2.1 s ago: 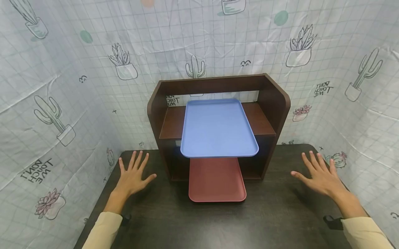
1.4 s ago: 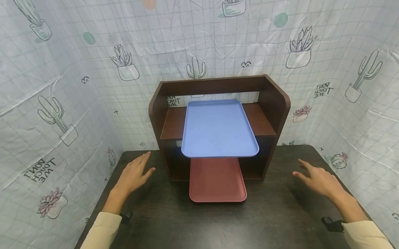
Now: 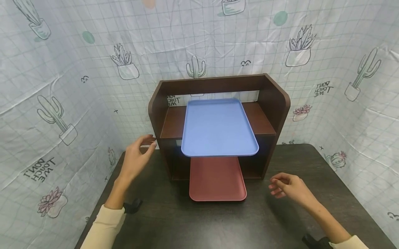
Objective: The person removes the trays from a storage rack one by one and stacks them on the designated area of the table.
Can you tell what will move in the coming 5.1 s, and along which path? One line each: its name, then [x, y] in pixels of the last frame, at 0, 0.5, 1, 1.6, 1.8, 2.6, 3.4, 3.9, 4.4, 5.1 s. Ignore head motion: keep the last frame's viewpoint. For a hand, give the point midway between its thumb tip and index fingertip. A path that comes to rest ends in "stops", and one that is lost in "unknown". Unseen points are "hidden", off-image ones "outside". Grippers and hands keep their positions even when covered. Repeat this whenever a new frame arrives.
pink plastic tray: [216, 174] [216, 174] [216, 174] [216, 174] [216, 174] [216, 174] [218, 173] [220, 172] [221, 172] [224, 171]
left hand: [163, 139] [166, 133] [169, 132] stops
right hand: [277, 181] [268, 184] [257, 189] [250, 198] [247, 198] [234, 195] [229, 192] [234, 186] [238, 184] [242, 183]

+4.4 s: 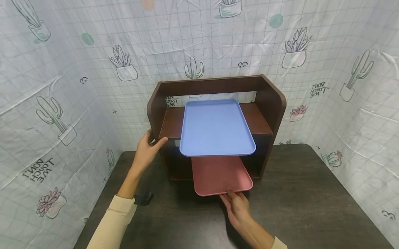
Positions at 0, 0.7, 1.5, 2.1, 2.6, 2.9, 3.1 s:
right hand: [236, 184] [240, 182] [250, 178] [255, 175] [258, 176] [260, 173] [261, 174]

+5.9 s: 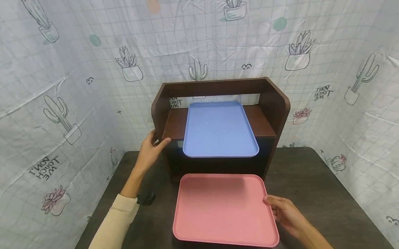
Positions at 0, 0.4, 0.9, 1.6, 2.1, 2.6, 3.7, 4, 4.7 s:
right hand: [269, 199] [267, 202] [264, 204] [265, 203] [264, 204] [265, 204] [256, 177] [253, 167] [240, 154]

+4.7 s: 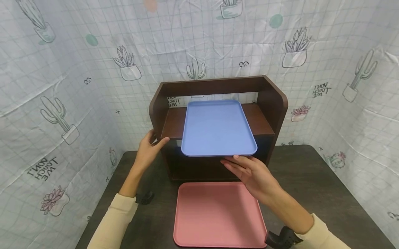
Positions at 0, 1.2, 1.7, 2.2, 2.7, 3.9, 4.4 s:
right hand: [238, 153] [235, 146] [242, 143] [246, 144] [251, 141] [262, 141] [268, 139]

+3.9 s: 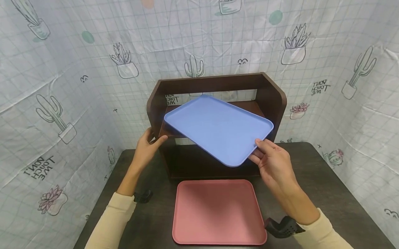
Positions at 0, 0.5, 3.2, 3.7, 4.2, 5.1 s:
blue plastic tray: [219, 127] [220, 128] hidden hidden [224, 183] [222, 191]

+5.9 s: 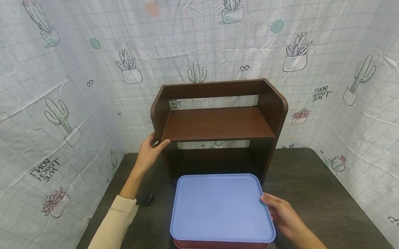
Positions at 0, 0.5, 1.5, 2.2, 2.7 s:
blue plastic tray: [221, 206] [219, 210] [218, 213] stops
right hand: [265, 195] [262, 199] [261, 202] stops

